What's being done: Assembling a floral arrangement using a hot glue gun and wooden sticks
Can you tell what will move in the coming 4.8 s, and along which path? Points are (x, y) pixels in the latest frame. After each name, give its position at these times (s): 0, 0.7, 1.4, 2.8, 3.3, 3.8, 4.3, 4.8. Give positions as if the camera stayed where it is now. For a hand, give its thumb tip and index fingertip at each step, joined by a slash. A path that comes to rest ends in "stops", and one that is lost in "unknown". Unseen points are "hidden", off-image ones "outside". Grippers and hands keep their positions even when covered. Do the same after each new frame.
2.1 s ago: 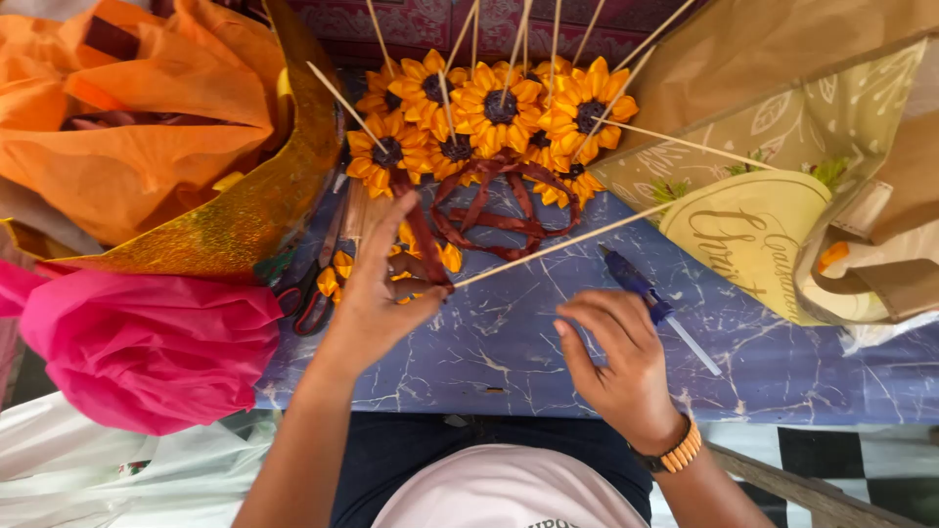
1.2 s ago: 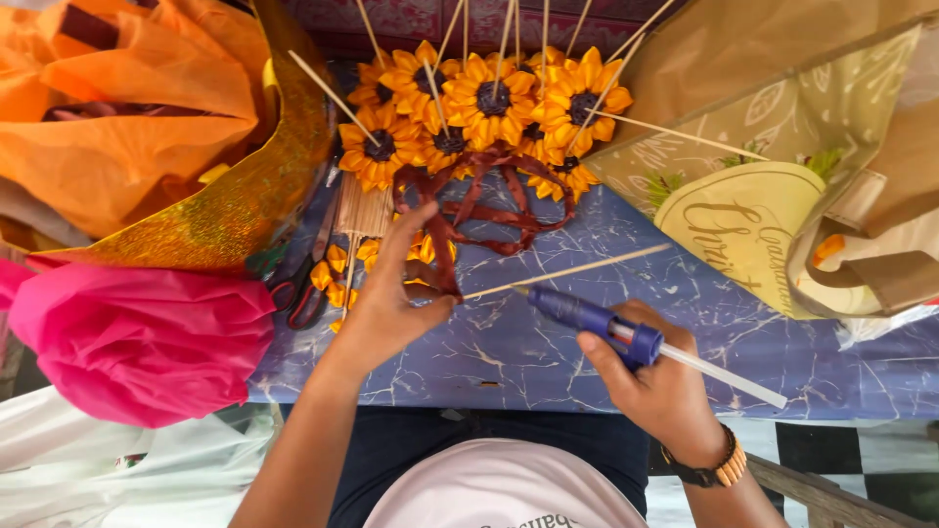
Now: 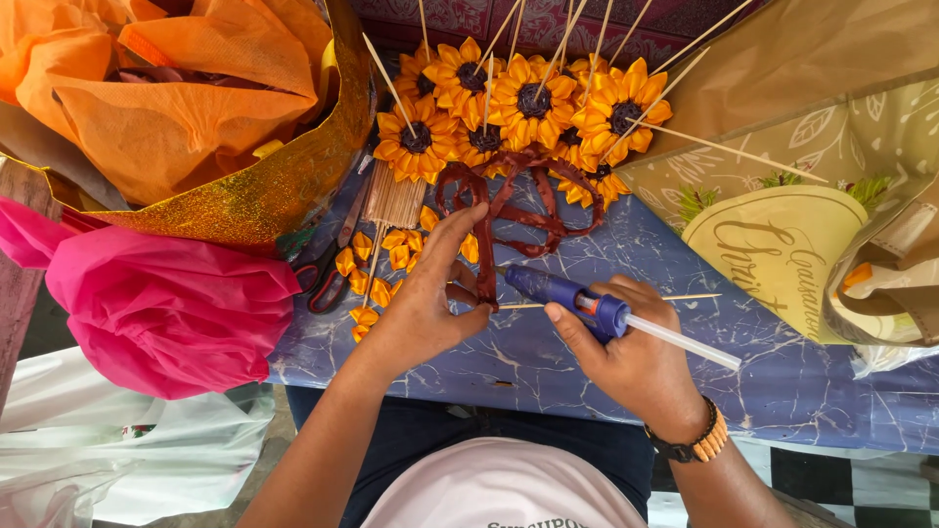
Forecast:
blue hot glue gun: (569, 299) (573, 322) (660, 293) (671, 297) stops
wooden stick with ribbon-wrapped tip: (605, 301) (580, 294) (557, 278) (621, 304) (616, 280) (619, 278) (612, 277) (611, 273)
left hand: (482, 314)/(486, 208) (474, 303)/(475, 201) (440, 288)/(418, 186) (440, 296)/(476, 204) (449, 320)/(495, 213) (452, 325)/(491, 217) (458, 282)/(468, 187) (457, 272)/(483, 176)
right hand: (551, 304)/(590, 337) (556, 334)/(590, 348) (654, 326)/(715, 308) (520, 316)/(523, 321) (511, 279)/(517, 280) (512, 271)/(513, 274) (507, 273)/(506, 270) (512, 275)/(504, 278)

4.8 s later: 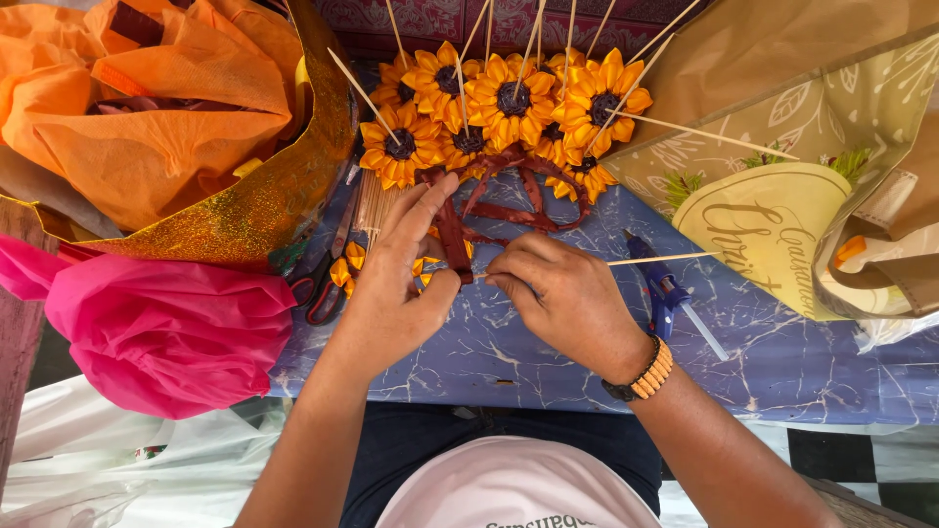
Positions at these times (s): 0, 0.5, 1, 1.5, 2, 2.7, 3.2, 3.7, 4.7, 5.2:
blue hot glue gun: (659, 286) (659, 286) (659, 286) (659, 286) (659, 286) (659, 286) (659, 286) (659, 286) (655, 287) (591, 305)
wooden stick with ribbon-wrapped tip: (594, 265) (593, 264) (596, 264) (595, 261) (596, 258) (594, 250) (589, 250) (593, 264) (580, 273) (565, 283)
left hand: (440, 275)/(458, 178) (452, 288)/(462, 190) (452, 290)/(473, 202) (457, 287)/(472, 204) (464, 290)/(483, 218) (474, 283)/(487, 230) (478, 291)/(460, 207) (467, 307)/(444, 201) (476, 295)/(456, 197) (465, 305)/(449, 203)
right hand: (497, 274)/(490, 278) (496, 274)/(493, 278) (498, 275)/(497, 279) (496, 274)/(486, 267) (497, 269)/(490, 271) (498, 261)/(491, 265) (495, 283)/(495, 291) (494, 291)/(498, 301) (632, 287)/(644, 291) (572, 310)/(592, 332)

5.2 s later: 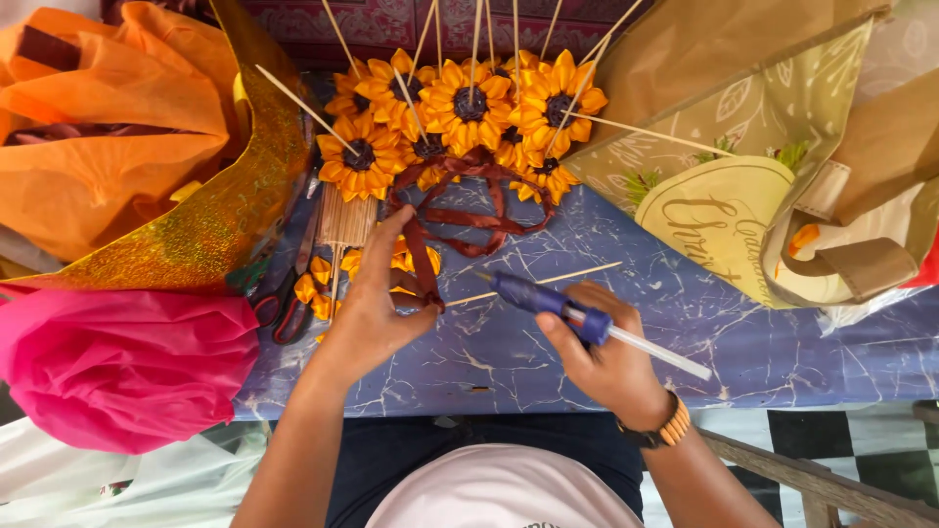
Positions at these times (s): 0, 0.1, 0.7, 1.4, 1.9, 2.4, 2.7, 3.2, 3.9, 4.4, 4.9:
blue hot glue gun: (552, 307) (519, 282) (481, 270) (486, 317) (619, 270) (620, 279) stops
wooden stick with ribbon-wrapped tip: (531, 285) (530, 292) (527, 302) (523, 294) (488, 266) (509, 270) (526, 277) (527, 281) (543, 273) (548, 262) (543, 256)
brown satin ribbon: (452, 219) (453, 217) (446, 219) (447, 220) (442, 223) (441, 223) (444, 226) (438, 228) stops
left hand: (432, 313)/(409, 211) (438, 318)/(416, 213) (436, 324)/(417, 217) (429, 317)/(414, 212) (391, 303)/(360, 202) (412, 302)/(369, 202) (423, 307)/(383, 206) (418, 311)/(376, 209) (398, 266)/(379, 198) (405, 287)/(403, 212) (403, 302)/(400, 219)
right hand: (538, 312)/(560, 332) (507, 286)/(536, 309) (477, 271)/(512, 296) (485, 317)/(519, 336) (606, 269)/(630, 278) (604, 346)/(612, 364) (411, 348)/(415, 350) (409, 500)/(400, 501) (443, 315)/(443, 311) (448, 285)/(444, 289) (437, 269)/(439, 276)

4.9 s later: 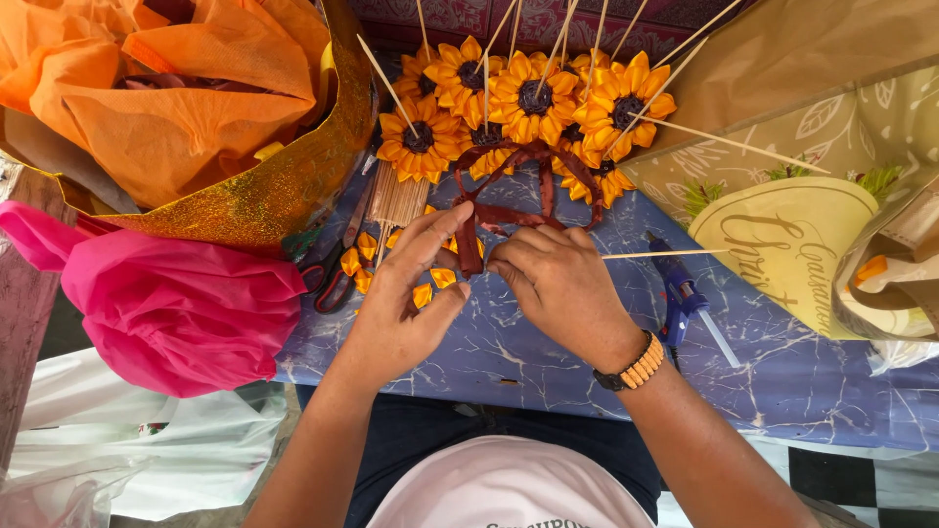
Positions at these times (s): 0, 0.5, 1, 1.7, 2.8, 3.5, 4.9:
wooden stick with ribbon-wrapped tip: (602, 257) (599, 265) (597, 252) (601, 254) (603, 252) (605, 247) (587, 239)
left hand: (462, 285)/(470, 203) (460, 282)/(463, 192) (456, 289)/(477, 200) (460, 269)/(473, 209) (460, 285)/(486, 224) (484, 286)/(493, 229) (470, 288)/(445, 183)
right hand: (493, 258)/(492, 265) (495, 265)/(488, 260) (495, 260)/(490, 259) (493, 266)/(490, 265) (502, 267)/(497, 263) (503, 260)/(503, 260) (561, 290)/(557, 275)

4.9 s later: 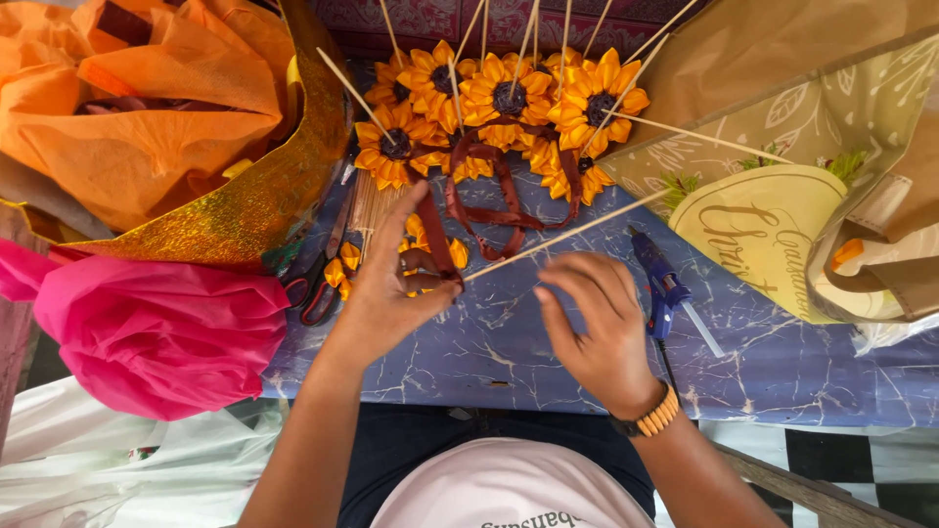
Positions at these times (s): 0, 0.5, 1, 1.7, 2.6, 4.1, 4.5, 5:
blue hot glue gun: (660, 282) (659, 285) (591, 319) (533, 246) (540, 306) (657, 289) stops
wooden stick with ribbon-wrapped tip: (565, 236) (582, 258) (583, 268) (581, 282) (570, 278) (561, 260) (575, 273) (568, 277)
left hand: (451, 291)/(420, 188) (473, 293)/(439, 187) (476, 303)/(448, 196) (475, 317)/(451, 203) (470, 309)/(450, 195) (462, 302)/(421, 210) (473, 315)/(435, 212) (465, 319)/(429, 224)
right hand: (542, 288)/(537, 274) (635, 301)/(671, 273) (581, 330)/(587, 336) (521, 236)/(540, 277) (524, 305)/(562, 339) (695, 358)/(719, 372) (513, 309)/(508, 293) (489, 317)/(483, 317)

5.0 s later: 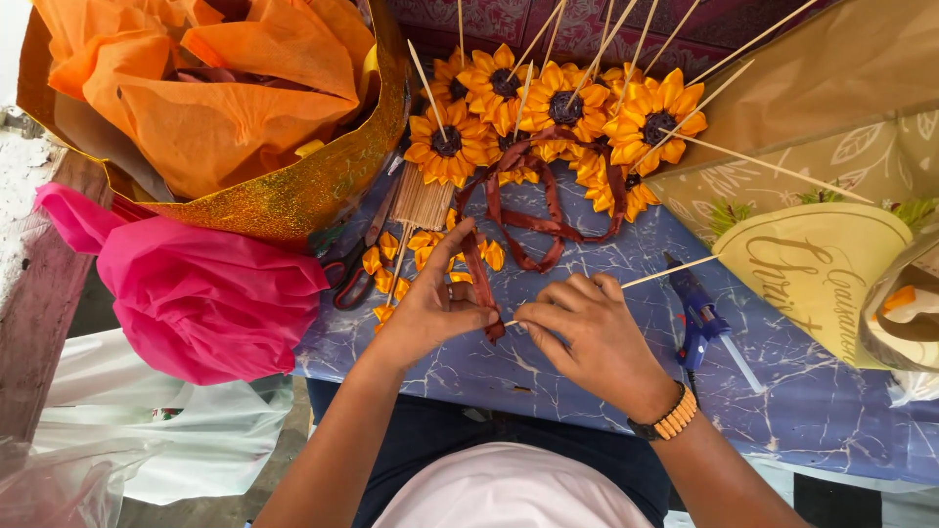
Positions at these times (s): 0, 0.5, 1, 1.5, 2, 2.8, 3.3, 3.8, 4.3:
wooden stick with ribbon-wrapped tip: (609, 290) (618, 295) (627, 290) (621, 285) (626, 281) stops
left hand: (499, 320)/(473, 222) (454, 293)/(484, 214) (468, 308)/(502, 215) (470, 301)/(498, 212) (477, 287)/(506, 214) (500, 284)/(522, 232) (495, 284)/(503, 230) (488, 287)/(511, 236) (508, 299)/(524, 250)
right hand: (525, 321)/(518, 320) (528, 314)/(522, 314) (526, 279)/(520, 283) (522, 276)/(525, 289) (524, 283)/(522, 283) (531, 283)/(528, 291) stops

